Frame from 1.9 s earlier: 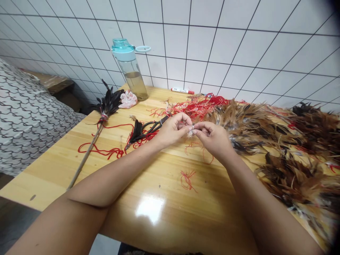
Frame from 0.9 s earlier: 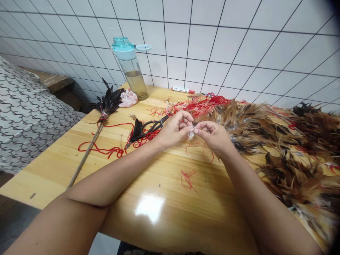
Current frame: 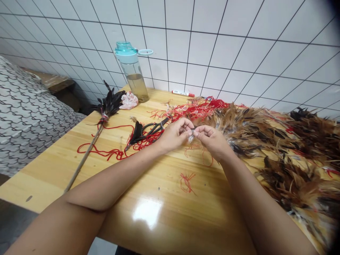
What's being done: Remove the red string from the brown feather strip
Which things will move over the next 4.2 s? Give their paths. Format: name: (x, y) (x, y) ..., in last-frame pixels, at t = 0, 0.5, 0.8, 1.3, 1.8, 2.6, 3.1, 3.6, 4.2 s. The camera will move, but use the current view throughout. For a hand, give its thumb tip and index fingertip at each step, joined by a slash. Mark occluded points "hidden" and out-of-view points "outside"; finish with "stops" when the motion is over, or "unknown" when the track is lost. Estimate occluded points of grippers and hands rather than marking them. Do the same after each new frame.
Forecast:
left hand: (192, 133)/(192, 128) (192, 130)/(191, 127) (188, 138)/(190, 138) (192, 136)/(194, 139) (194, 133)/(194, 134) (191, 142)/(189, 144) (192, 138)/(192, 139) (191, 138)/(191, 136) (191, 137)/(189, 135)
right hand: (193, 132)/(195, 133) (191, 140)/(192, 141) (186, 143)/(191, 147) (188, 142)/(192, 146) (187, 139)/(190, 146) (189, 136)/(191, 139) (192, 139)/(190, 135) (195, 135)/(192, 139) (192, 139)/(190, 138)

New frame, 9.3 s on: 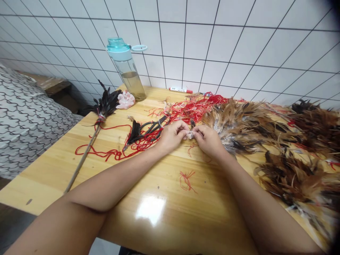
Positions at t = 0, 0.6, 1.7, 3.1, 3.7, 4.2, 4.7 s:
left hand: (188, 131)/(187, 132) (190, 133)/(189, 133) (189, 126)/(187, 128) (187, 132)/(187, 132) (190, 139)/(190, 136) (189, 135)/(190, 139) (189, 135)/(190, 135)
right hand: (194, 133)/(191, 136) (188, 138)/(189, 139) (190, 137)/(191, 140) (188, 134)/(190, 135) (190, 133)/(190, 135) (193, 135)/(191, 132) (194, 134)/(190, 137)

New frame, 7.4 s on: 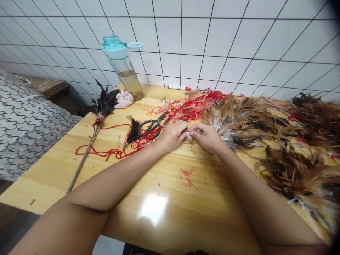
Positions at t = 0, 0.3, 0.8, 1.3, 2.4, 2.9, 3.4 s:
small brown feather tuft: (190, 134) (190, 132) (192, 132) (193, 132) (190, 133) (195, 124) (196, 125)
left hand: (188, 133)/(189, 134) (187, 132)/(190, 133) (185, 134)/(190, 135) (187, 136)/(188, 136) (185, 130)/(188, 132) (186, 126)/(190, 122) (194, 132)/(191, 134)
right hand: (191, 133)/(189, 134) (193, 132)/(192, 133) (201, 130)/(199, 131) (201, 129)/(199, 130) (196, 129)/(197, 134) (190, 131)/(192, 130) (188, 129)/(188, 123)

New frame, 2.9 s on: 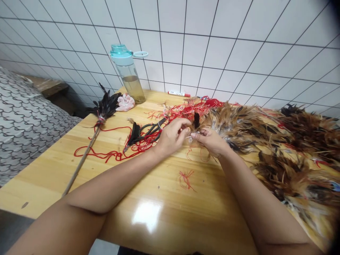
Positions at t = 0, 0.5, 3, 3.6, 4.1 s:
small brown feather tuft: (195, 129) (195, 130) (335, 221) (312, 220) (314, 229)
left hand: (186, 130)/(190, 127) (193, 136)/(190, 138) unknown
right hand: (190, 135)/(191, 135) (188, 133)/(188, 128) (331, 217)/(336, 221) (313, 235)/(319, 242) outside

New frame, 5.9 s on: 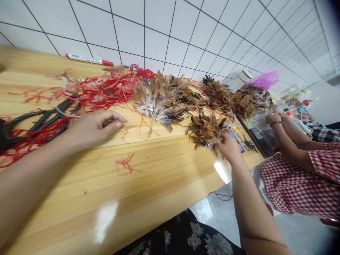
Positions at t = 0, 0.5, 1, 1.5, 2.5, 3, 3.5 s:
brown feather strip: (161, 100) (161, 100) (161, 100) (160, 93) (160, 90) (162, 91) (162, 92)
left hand: (123, 125)/(123, 123) (122, 121)/(125, 119) (131, 106)/(136, 105) (144, 110)/(151, 105) (137, 93)/(134, 100) (142, 97)/(139, 101) (142, 98)/(138, 101)
right hand: (215, 139)/(216, 140) (198, 128)/(198, 128) (146, 93)/(147, 96) (160, 92)/(158, 94) (151, 97)/(149, 99) (145, 102)/(149, 110) (143, 105)/(142, 109)

